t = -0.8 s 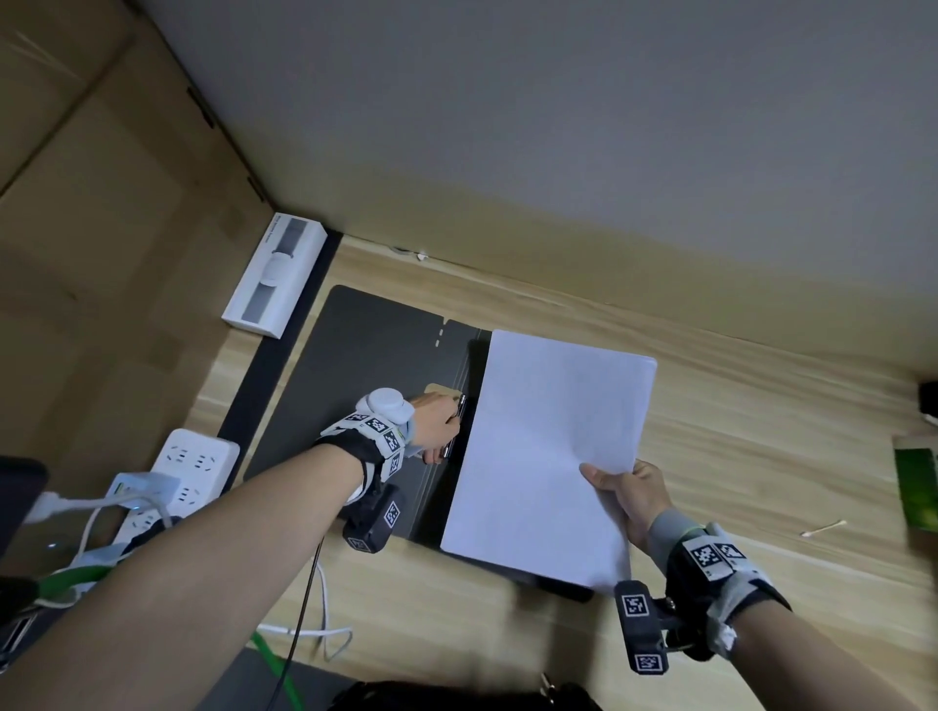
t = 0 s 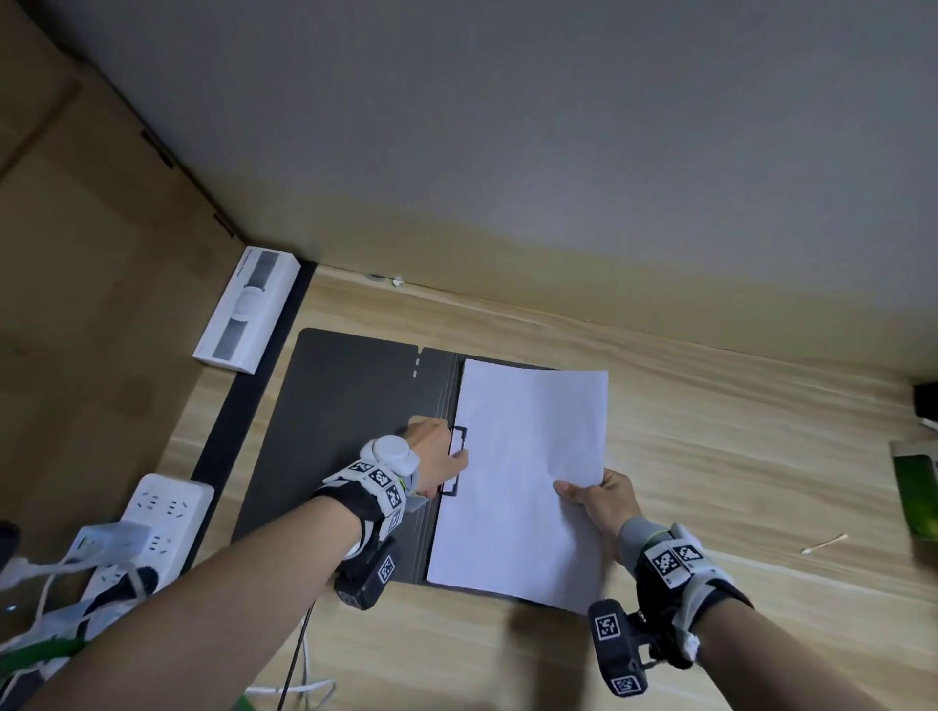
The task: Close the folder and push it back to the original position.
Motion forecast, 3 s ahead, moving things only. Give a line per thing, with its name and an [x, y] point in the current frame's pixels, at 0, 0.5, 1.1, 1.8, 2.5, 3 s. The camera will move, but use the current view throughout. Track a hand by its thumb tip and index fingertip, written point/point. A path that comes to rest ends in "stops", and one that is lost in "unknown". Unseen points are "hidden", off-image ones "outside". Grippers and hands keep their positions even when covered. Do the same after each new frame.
stack of white papers: [522, 481] [596, 501] [635, 515] [635, 515] hidden hidden
dark gray clip folder: [403, 432] [403, 432] [403, 432] [520, 498] [665, 538] [618, 525]
left hand: [459, 452]/[438, 463] [525, 469]/[502, 483] [419, 477]/[385, 446] [412, 477]/[391, 481] [584, 549]/[582, 554] [540, 574]/[526, 549]
right hand: [555, 487]/[561, 479] [626, 509]/[637, 498] [695, 529]/[700, 496] [598, 600]/[638, 537] [734, 577]/[738, 564] [650, 578]/[672, 576]

